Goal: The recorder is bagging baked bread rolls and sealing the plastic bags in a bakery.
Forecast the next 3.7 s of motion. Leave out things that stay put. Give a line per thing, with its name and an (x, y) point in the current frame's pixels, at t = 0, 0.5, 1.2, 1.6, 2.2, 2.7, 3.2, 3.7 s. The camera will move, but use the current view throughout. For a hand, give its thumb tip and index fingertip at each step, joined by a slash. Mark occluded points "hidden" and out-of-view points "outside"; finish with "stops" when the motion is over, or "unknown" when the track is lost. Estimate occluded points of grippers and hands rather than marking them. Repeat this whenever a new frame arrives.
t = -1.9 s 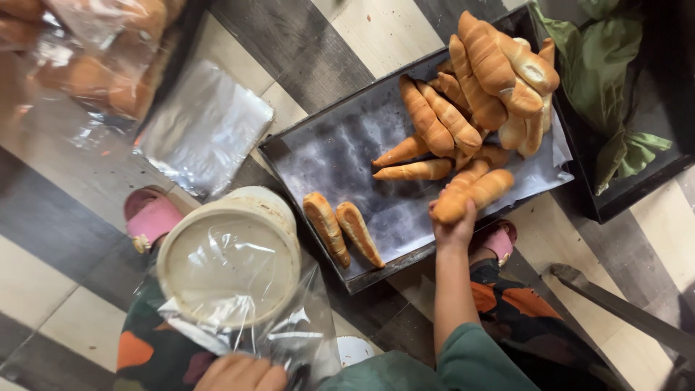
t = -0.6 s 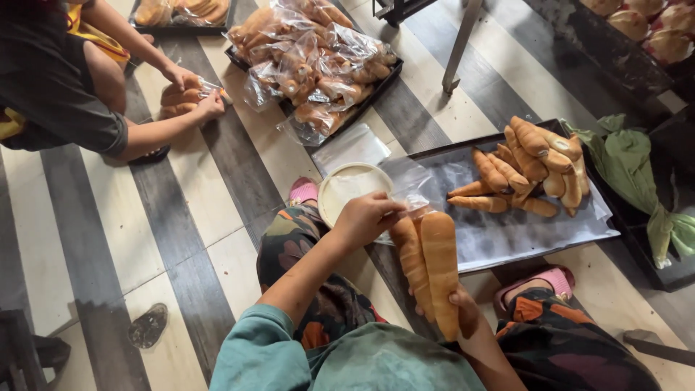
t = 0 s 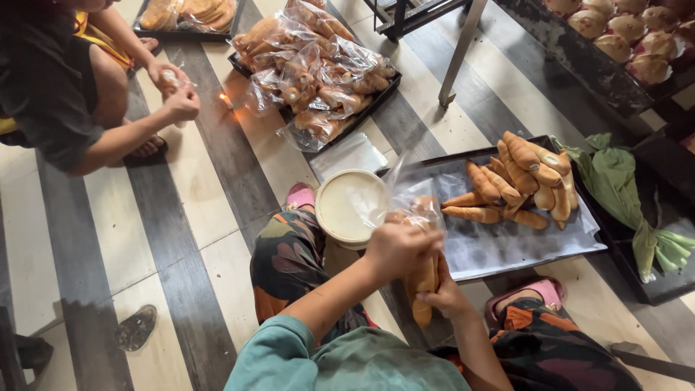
clear plastic bag: (410, 198) (398, 210) (388, 227) (353, 231) (358, 230) (359, 225) (370, 225) (364, 240)
bunch of three bread rolls: (419, 261) (407, 237) (382, 212) (350, 225) (351, 217) (353, 214) (361, 216) (355, 226)
left hand: (437, 240)/(436, 231) (417, 284)/(426, 281) (425, 302)/(431, 299) (385, 267)/(388, 256) (389, 264)/(389, 256) (400, 283)/(399, 278) (410, 294)/(405, 288) (369, 227)/(368, 202)
right hand: (420, 295)/(432, 246) (424, 272)/(407, 262) (382, 245)/(398, 213) (387, 228)/(382, 218) (370, 265)/(362, 250) (357, 260)/(352, 241) (378, 251)/(383, 239) (380, 274)/(376, 252)

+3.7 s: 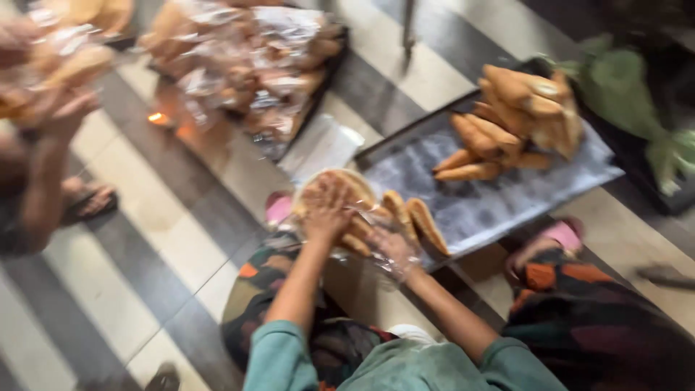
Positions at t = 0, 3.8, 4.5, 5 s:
clear plastic bag: (353, 223) (325, 233) (325, 166) (311, 233)
bunch of three bread rolls: (339, 212) (318, 190) stops
pair of long bread rolls: hidden (443, 152) (425, 156) (361, 205)
tapered bread roll: hidden hidden (400, 176) (382, 268)
left hand: (355, 207)/(346, 180) (352, 288)/(360, 273) (402, 223)/(385, 147) (356, 227)/(389, 203)
right hand: (379, 253)/(369, 233) (411, 179)/(407, 171) (406, 181)/(435, 129) (378, 247)/(383, 195)

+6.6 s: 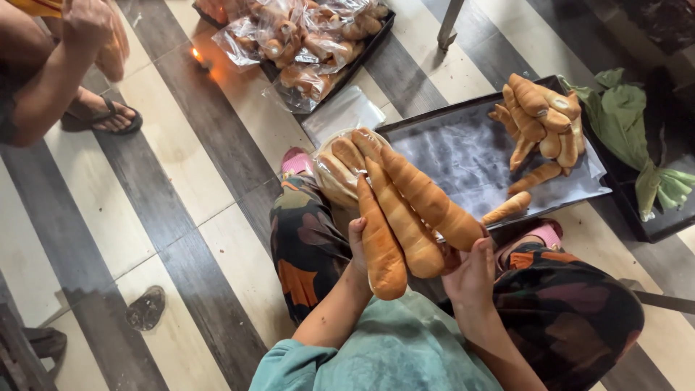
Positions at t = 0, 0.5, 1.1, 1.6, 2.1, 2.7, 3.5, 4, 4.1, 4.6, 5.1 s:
clear plastic bag: (347, 168) (347, 168) (347, 168) (347, 168) (347, 168) (347, 168) (347, 168) (367, 178) (366, 179) (356, 175) (349, 156)
pair of long bread rolls: (418, 209) (405, 205) (469, 255) (440, 251) (427, 225) (343, 169) (342, 176) stops
tapered bread roll: (380, 244) (375, 244) (359, 257) (377, 252) (364, 249) (353, 242) (370, 241) (454, 259) (476, 275) (421, 214) (370, 151)
left hand: (355, 217)/(390, 184) (354, 212)/(387, 187) (350, 234)/(367, 224) (365, 233)/(378, 227) (358, 232)/(376, 223) (356, 233)/(373, 221) (355, 226)/(371, 216) (383, 231)/(388, 214) (388, 230)/(388, 212) (408, 229)/(411, 210) (415, 222)/(423, 209)
right hand: (481, 244)/(470, 219) (430, 265)/(461, 218) (490, 288)/(512, 253) (458, 272)/(468, 245) (443, 255)/(454, 230) (358, 200)/(380, 171) (409, 256)/(394, 258) (476, 285)/(468, 265) (502, 300)/(496, 278) (432, 239)/(429, 229) (418, 207)/(412, 205)

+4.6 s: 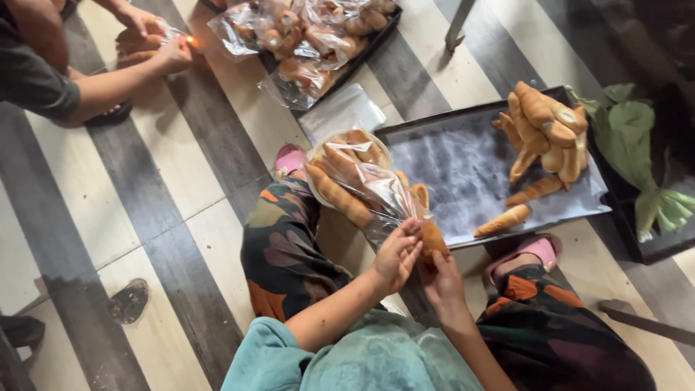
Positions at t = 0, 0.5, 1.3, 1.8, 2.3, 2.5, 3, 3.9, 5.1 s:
clear plastic bag: (364, 187) (370, 183) (360, 181) (369, 172) (375, 190) (402, 199) (372, 48) outside (299, 0)
bunch of three bread rolls: (350, 168) (350, 168) (350, 168) (350, 168) (360, 182) (352, 185) (304, 44) outside outside
pair of long bread rolls: (343, 185) (343, 185) (343, 185) (343, 185) (352, 187) (341, 191) (292, 49) outside outside
tapered bread roll: (428, 234) (378, 160) (368, 154) (368, 154) (379, 161) (350, 150) (289, 10) outside outside
left hand: (410, 239)/(414, 219) (417, 233)/(426, 219) (430, 254)/(442, 244) unknown
right hand: (433, 250)/(430, 239) (420, 215)/(414, 212) (428, 229)/(414, 226) (408, 210)/(402, 210) (412, 216)/(405, 216) (441, 204)/(430, 206) (390, 29)/(381, 40) outside (318, 1)/(319, 13)

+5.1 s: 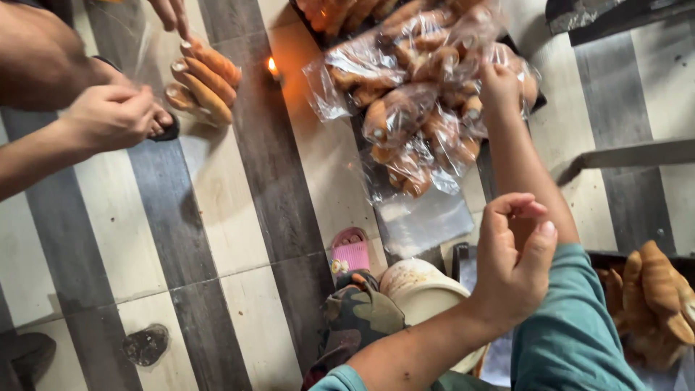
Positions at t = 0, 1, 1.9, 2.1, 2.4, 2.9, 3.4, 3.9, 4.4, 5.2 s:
clear plastic bag: (456, 43) (529, 96) stops
clear plastic bag: hidden (435, 204) outside outside (522, 343) (471, 350) (452, 326) (462, 289) (450, 293) (450, 354)
left hand: (546, 227)/(530, 201) (506, 305)/(505, 282) outside/(571, 386) (526, 353)/(520, 350) (511, 363)/(506, 374) outside (492, 339)/(491, 333) (439, 303)/(437, 294) (526, 349)/(521, 347) (477, 372)/(475, 360)
right hand: (484, 62)/(477, 77) (479, 211)/(475, 201) outside outside outside/(555, 388) outside (500, 349)/(494, 344) (564, 321)/(559, 314) (490, 309)/(486, 305) (494, 370)/(492, 371)

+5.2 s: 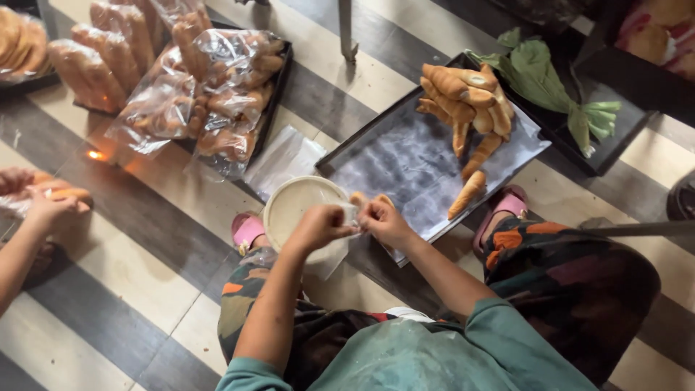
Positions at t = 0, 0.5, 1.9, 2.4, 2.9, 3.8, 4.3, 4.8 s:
clear plastic bag: (320, 234) (305, 229) (302, 214) (310, 196) (321, 171) (315, 186) (318, 180) (320, 182)
small bread roll: (467, 194) (467, 194) (486, 177) (479, 160) (445, 151) (389, 160) stops
small bread roll: (481, 155) (481, 155) (481, 155) (461, 148) (425, 156) (375, 174) stops
small bread roll: (459, 136) (459, 136) (459, 136) (459, 136) (459, 136) (432, 143) (391, 176) (386, 171)
left hand: (343, 226)/(335, 221) (339, 216)/(335, 216) (301, 265)/(295, 260) unknown
right hand: (359, 215)/(362, 218) (329, 206)/(325, 190) (470, 182)/(499, 183) (460, 164)/(487, 169) (436, 182)/(433, 172) (433, 151)/(443, 151) (394, 208)/(405, 183) (387, 209)/(395, 170)

